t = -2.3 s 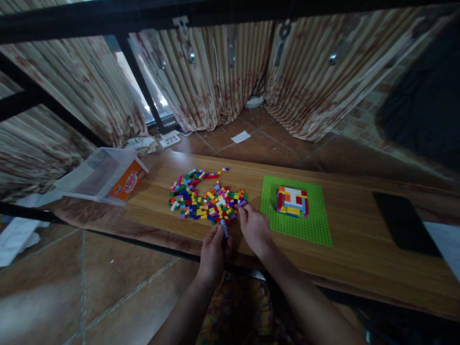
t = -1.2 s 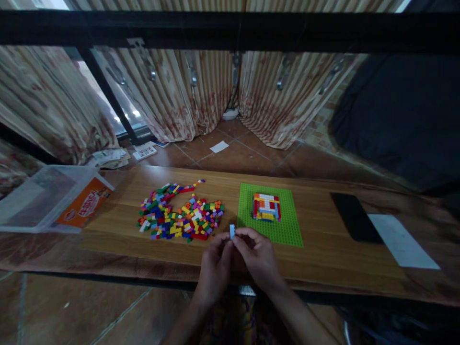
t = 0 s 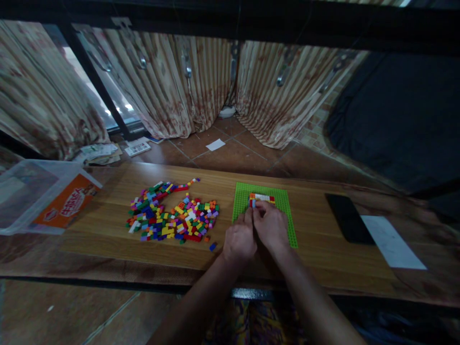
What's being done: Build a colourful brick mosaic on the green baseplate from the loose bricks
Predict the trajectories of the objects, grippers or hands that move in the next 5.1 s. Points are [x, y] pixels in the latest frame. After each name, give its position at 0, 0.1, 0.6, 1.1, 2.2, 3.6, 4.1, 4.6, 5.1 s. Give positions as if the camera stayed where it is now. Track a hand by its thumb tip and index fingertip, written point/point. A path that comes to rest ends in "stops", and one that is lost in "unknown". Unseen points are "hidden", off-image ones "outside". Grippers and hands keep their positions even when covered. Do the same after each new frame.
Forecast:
light blue brick: [254, 203] [254, 204] [254, 203] [254, 203] [252, 218] stops
green baseplate with brick mosaic: [264, 213] [264, 213] [264, 213] [264, 213] [264, 212] [263, 220] [264, 226] stops
left hand: [251, 233]/[252, 209] [251, 234]/[252, 210] [250, 237]/[254, 209] [250, 233]/[254, 210] [251, 229]/[252, 209] [253, 239]/[257, 220] [183, 248]/[180, 231] [115, 237]/[112, 223] [113, 230]/[108, 217]
right hand: [257, 208]/[253, 205] [257, 210]/[253, 207] [258, 214]/[250, 210] [258, 213]/[249, 211] [254, 215]/[251, 200] [268, 235]/[272, 214] [273, 249]/[278, 228] [276, 257]/[278, 237] [214, 255]/[209, 248]

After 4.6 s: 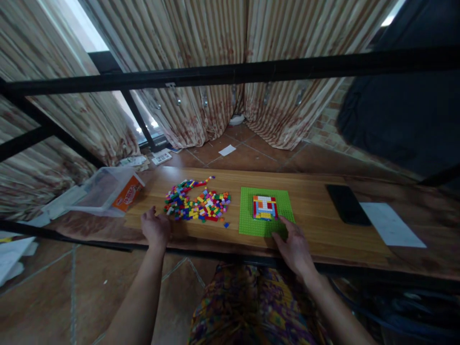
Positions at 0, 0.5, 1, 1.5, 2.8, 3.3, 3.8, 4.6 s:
right hand: [276, 231]/[279, 217] [227, 229]/[223, 225] [227, 232]/[228, 232] [262, 232]/[261, 228] [258, 215]/[256, 212] [257, 215]/[257, 216] [258, 214]/[256, 214] [259, 226]/[258, 214]

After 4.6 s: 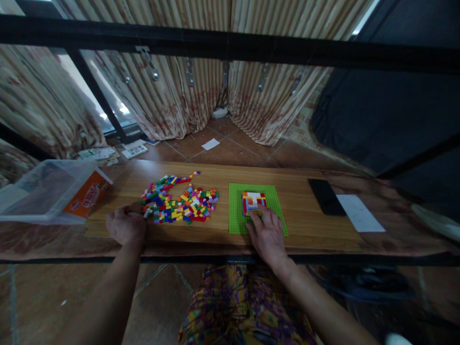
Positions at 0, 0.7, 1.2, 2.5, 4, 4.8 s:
right hand: [250, 224]/[248, 212] [220, 262]/[212, 255] [212, 225]/[208, 225] [185, 225]/[183, 225] [210, 204]/[209, 202] [204, 201]/[206, 201]

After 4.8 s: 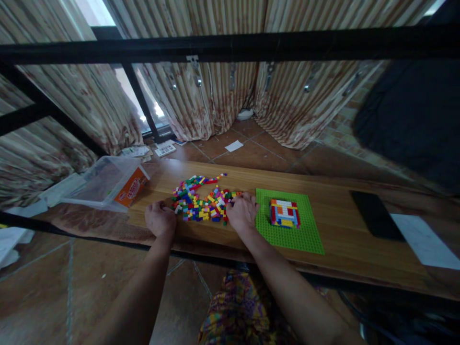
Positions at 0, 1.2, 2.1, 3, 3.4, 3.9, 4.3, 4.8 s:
small blue brick: hidden hidden [290, 232] [294, 218] [292, 219] [294, 223] stops
right hand: [231, 203]/[232, 203] [233, 201]/[231, 204] [292, 236]/[289, 231] [295, 219]/[290, 221] [295, 216]/[292, 218] [301, 215]/[300, 215] [294, 217]/[295, 216] [296, 219]/[297, 216]

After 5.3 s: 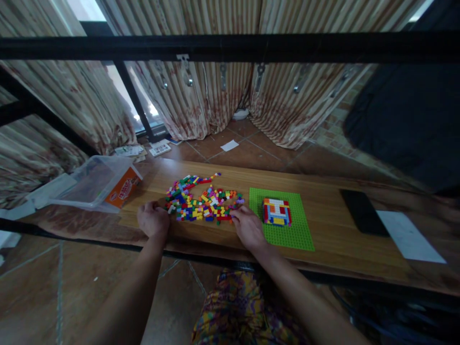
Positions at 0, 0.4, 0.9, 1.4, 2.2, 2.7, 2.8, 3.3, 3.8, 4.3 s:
small green brick: hidden hidden [290, 235] [294, 222] [291, 221] [290, 221] [290, 221] [310, 219] hidden hidden
right hand: [234, 217]/[228, 218] [237, 218]/[231, 219] [296, 235]/[290, 234] [294, 222]/[295, 220] [293, 219]/[292, 222] [290, 218]/[291, 222] [290, 219]/[291, 222] [310, 216]/[309, 221] [248, 204]/[243, 203] [244, 207]/[241, 209]

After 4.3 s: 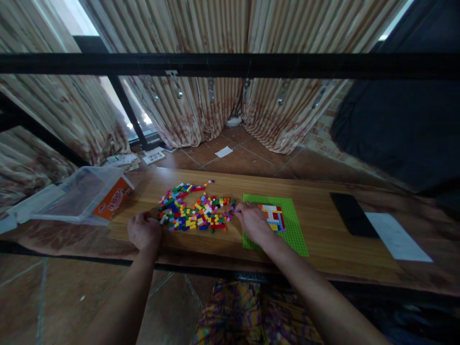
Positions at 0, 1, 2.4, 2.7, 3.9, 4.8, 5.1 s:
small lilac brick: [236, 212] [267, 245] [261, 226] [261, 226] [272, 225] hidden hidden
right hand: [238, 214]/[235, 216] [269, 244]/[265, 241] [263, 228]/[258, 228] [263, 228]/[258, 229] [280, 229]/[273, 228] [251, 205]/[256, 197] [251, 207]/[256, 198]

